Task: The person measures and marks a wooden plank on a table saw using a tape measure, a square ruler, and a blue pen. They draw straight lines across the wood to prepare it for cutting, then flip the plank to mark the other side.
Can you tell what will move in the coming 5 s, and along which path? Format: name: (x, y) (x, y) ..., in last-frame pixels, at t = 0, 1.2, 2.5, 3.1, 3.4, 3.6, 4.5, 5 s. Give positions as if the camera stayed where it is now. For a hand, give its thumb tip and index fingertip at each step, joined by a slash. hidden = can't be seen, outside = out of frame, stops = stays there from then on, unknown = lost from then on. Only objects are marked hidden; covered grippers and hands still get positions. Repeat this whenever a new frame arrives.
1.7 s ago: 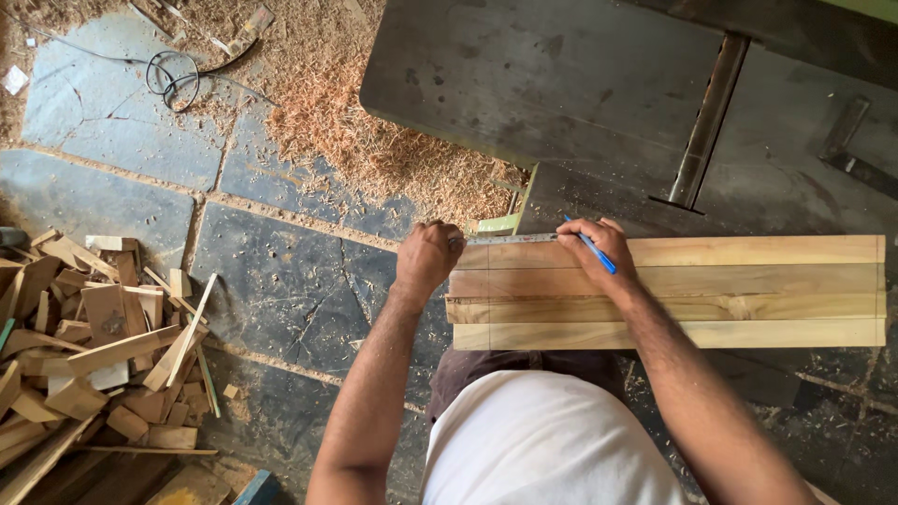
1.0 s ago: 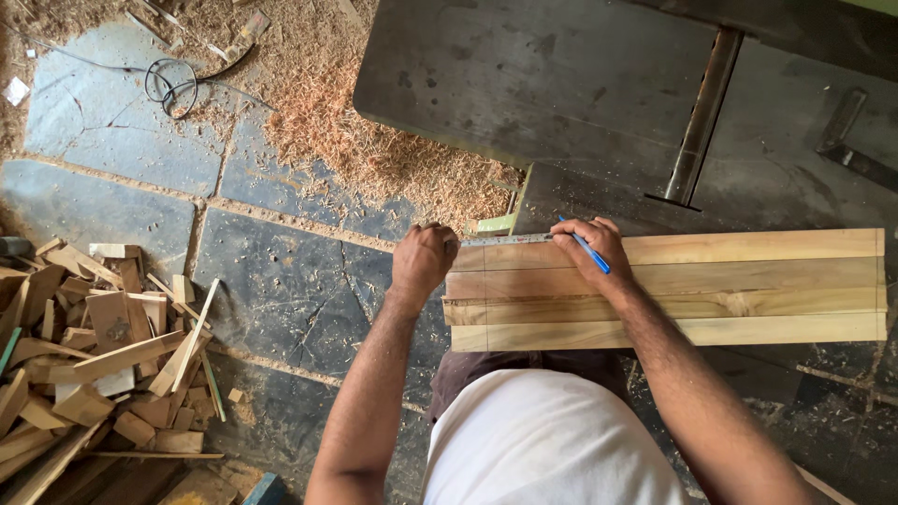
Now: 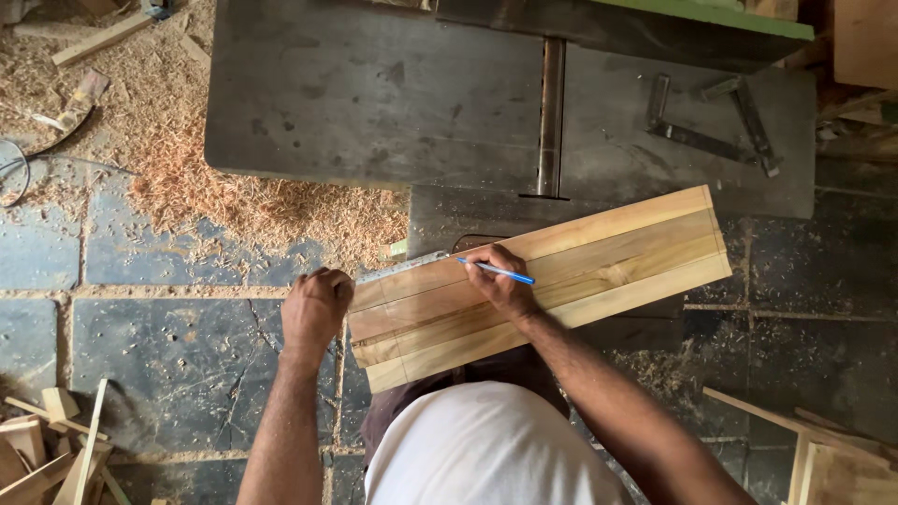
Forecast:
blue pen: (497, 271) (501, 270) (475, 260) (473, 263) (474, 263) (474, 264) (470, 253) (444, 262)
right hand: (468, 266)/(473, 261) (468, 265)/(471, 258) (447, 255)/(447, 242) (448, 257)/(448, 249) (449, 258)/(449, 249) (449, 257)/(449, 250) (443, 251)/(442, 244) (417, 261)/(416, 255)

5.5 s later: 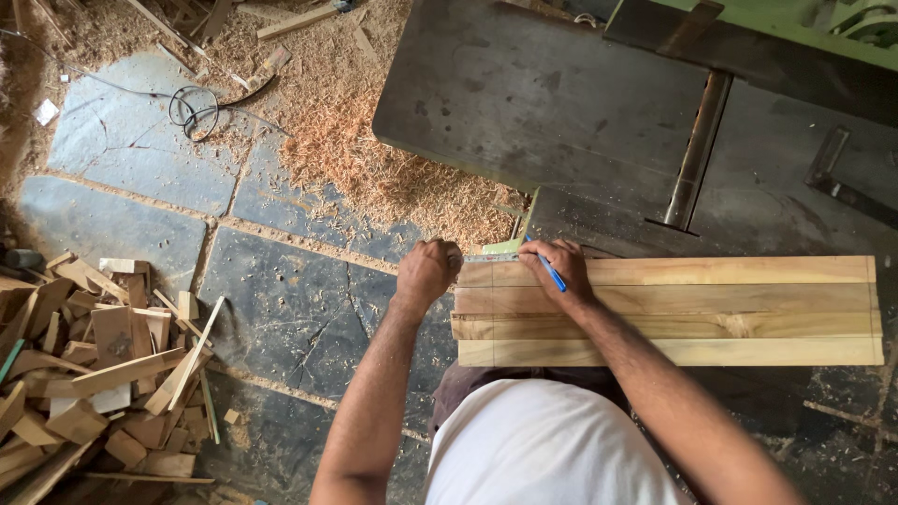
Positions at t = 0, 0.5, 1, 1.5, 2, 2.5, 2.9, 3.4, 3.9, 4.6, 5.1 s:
white tape measure: (453, 258) (509, 278) (616, 331) (688, 334) (758, 338) stops
blue pen: (549, 268) (571, 321) (673, 347) outside outside outside outside (886, 384) (875, 404) (884, 348) (876, 303)
dark metal try square: hidden hidden outside outside outside outside (895, 255) (827, 311) (821, 299) (806, 306) (807, 302)
left hand: (452, 256)/(455, 261) (505, 284)/(503, 273) (591, 331)/(591, 324) (655, 335)/(671, 308) (752, 377)/(754, 290) (742, 375)/(753, 288) (822, 346)/(793, 265) (790, 302)/(767, 274) (791, 259)/(776, 236) stops
right hand: (521, 257)/(522, 254) (530, 296)/(531, 290) (652, 326)/(644, 316) outside (897, 221)/outside outside outside (853, 374)/(869, 350) (852, 389)/(849, 370) (863, 330)/(857, 322) (861, 292)/(864, 282)

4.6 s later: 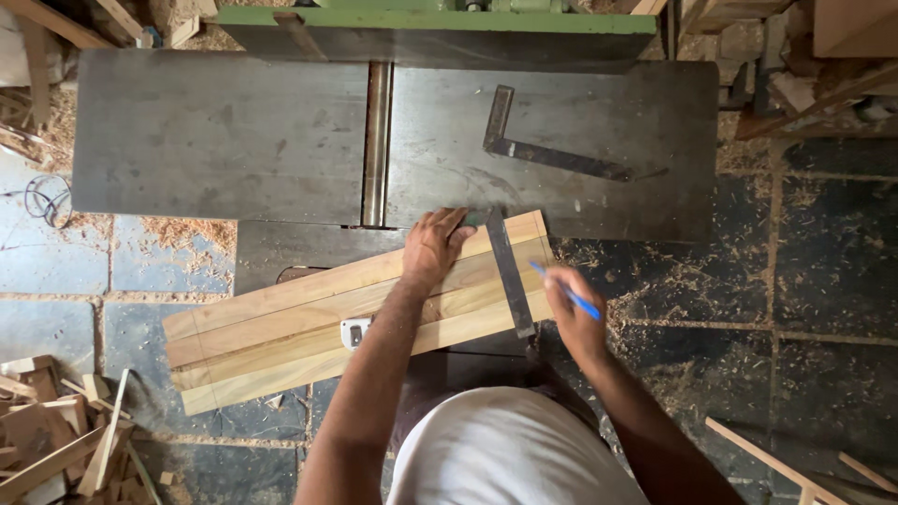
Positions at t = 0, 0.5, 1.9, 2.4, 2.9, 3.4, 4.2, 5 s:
blue pen: (568, 292) (529, 255) (559, 351) (560, 351) (634, 325) (620, 321) (614, 323) (612, 324)
dark metal try square: (507, 267) (504, 264) (504, 264) (502, 263) (397, 165) (486, 274) (503, 280) (503, 281)
left hand: (474, 229)/(464, 209) (472, 230)/(462, 207) (471, 226)/(462, 205) (468, 227)/(457, 205) (385, 222)/(379, 219) (472, 340)/(468, 314) (498, 347)/(496, 320) (498, 348)/(496, 321)
right hand: (546, 279)/(545, 272) (514, 248)/(516, 238) (544, 341)/(545, 330) (540, 342)/(540, 334) (616, 310)/(619, 303) (602, 310)/(603, 301) (595, 315)/(596, 306) (592, 315)/(594, 305)

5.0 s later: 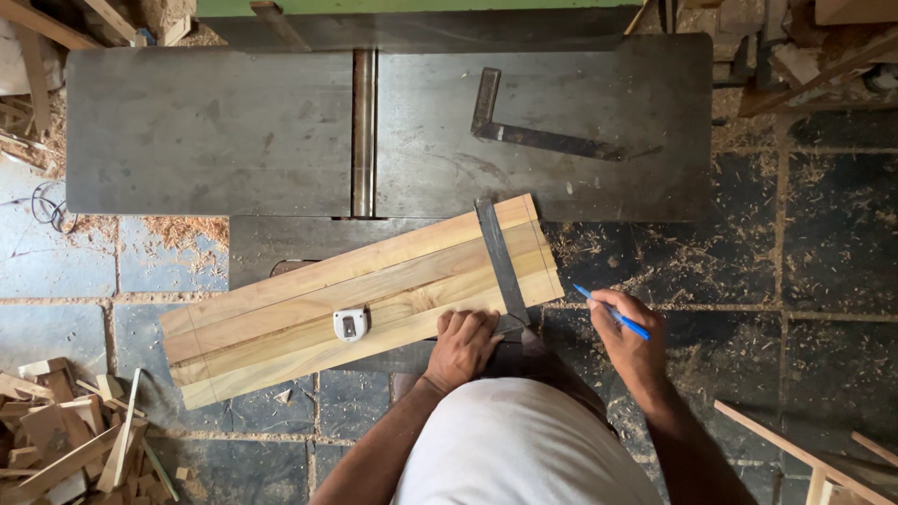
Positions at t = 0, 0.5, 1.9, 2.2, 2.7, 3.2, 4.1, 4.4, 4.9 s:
blue pen: (615, 313) (608, 311) (537, 277) (548, 321) (551, 289) (514, 166) (551, 326) (541, 249) (523, 202)
dark metal try square: (504, 271) (503, 268) (493, 268) stops
right hand: (594, 304)/(596, 294) (589, 303)/(590, 293) (523, 276)/(523, 263) (533, 318)/(535, 304) (531, 294)/(534, 298) (501, 175)/(506, 179) (538, 325)/(539, 315) (526, 265)/(533, 275) (502, 204)/(508, 197)

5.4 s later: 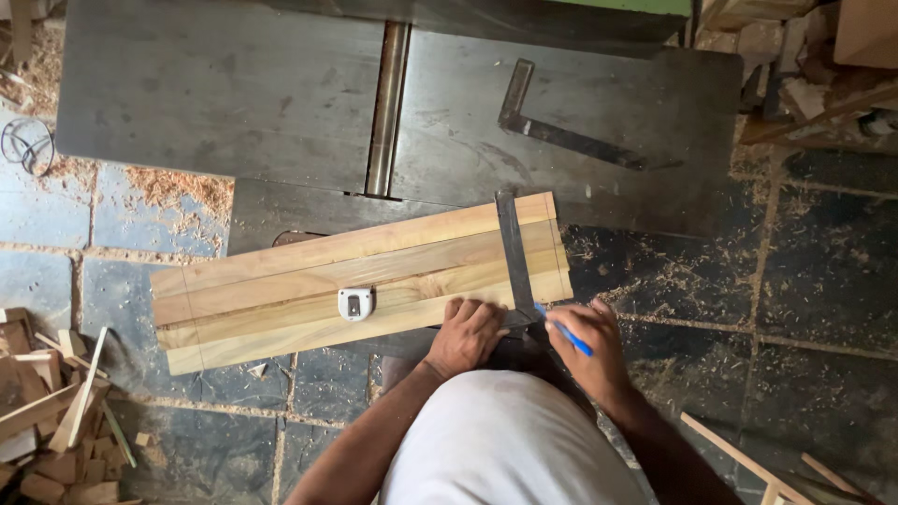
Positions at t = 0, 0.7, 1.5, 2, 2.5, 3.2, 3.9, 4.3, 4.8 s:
white tape measure: (356, 303) (356, 303) (359, 293) (388, 313) (500, 353) (485, 349) (490, 337) (485, 339) (478, 342)
blue pen: (565, 331) (611, 338) (559, 380) (537, 366) (544, 332) (533, 324) (540, 317) (536, 314) (530, 317)
dark metal try square: (516, 264) (400, 189) (271, 151) stops
left hand: (502, 336)/(503, 310) (410, 249)/(399, 226) (371, 286)/(369, 253) (413, 321)/(398, 289) (498, 336)/(497, 338) (502, 350)/(489, 335) (512, 335)/(496, 324) (506, 335)/(491, 325) (499, 335)/(485, 325)
right hand: (550, 326)/(552, 317) (592, 330)/(598, 316) (545, 364)/(549, 350) (512, 364)/(515, 349) (516, 342)/(511, 337) (502, 345)/(500, 328) (512, 333)/(511, 318) (505, 333)/(507, 318) (497, 335)/(499, 321)

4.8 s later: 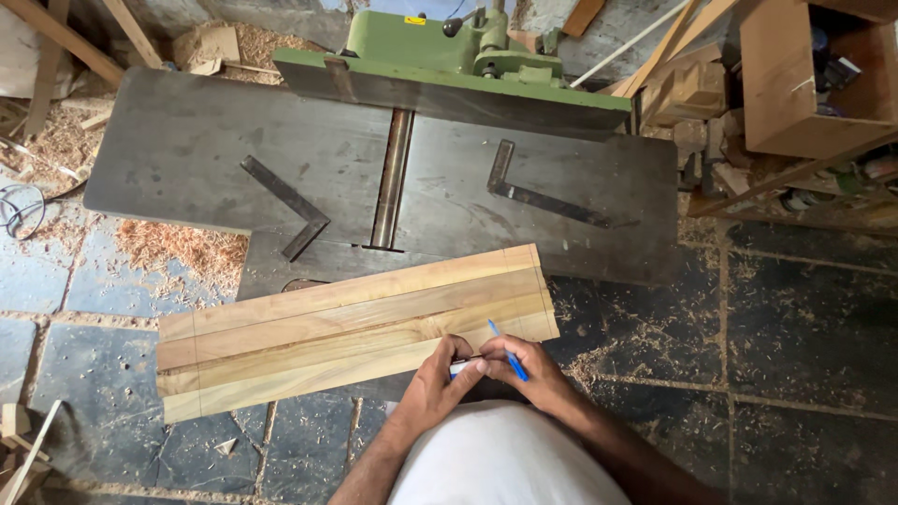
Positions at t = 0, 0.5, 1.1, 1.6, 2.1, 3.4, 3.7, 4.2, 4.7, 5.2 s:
white tape measure: (463, 366) (463, 367) (464, 366) (461, 366) (458, 368) (457, 367) (457, 366) (458, 366) (473, 361) (501, 338)
blue pen: (508, 352) (508, 354) (509, 353) (506, 352) (502, 353) (502, 353) (503, 352) (504, 353) (505, 354) (529, 330)
left hand: (481, 365)/(468, 359) (482, 366)/(468, 358) (483, 365)/(468, 359) (482, 367)/(468, 360) (477, 366)/(467, 361) (477, 366)/(467, 361) (474, 369)/(468, 360) (473, 367)/(467, 362) (480, 358)/(472, 353) (468, 342)/(457, 320)
right hand: (479, 368)/(480, 357) (479, 368)/(480, 359) (480, 367)/(482, 359) (479, 368)/(480, 359) (476, 370)/(476, 359) (475, 368)/(476, 357) (475, 368)/(477, 358) (477, 368)/(478, 357) (479, 381)/(478, 361) (505, 355)/(503, 334)

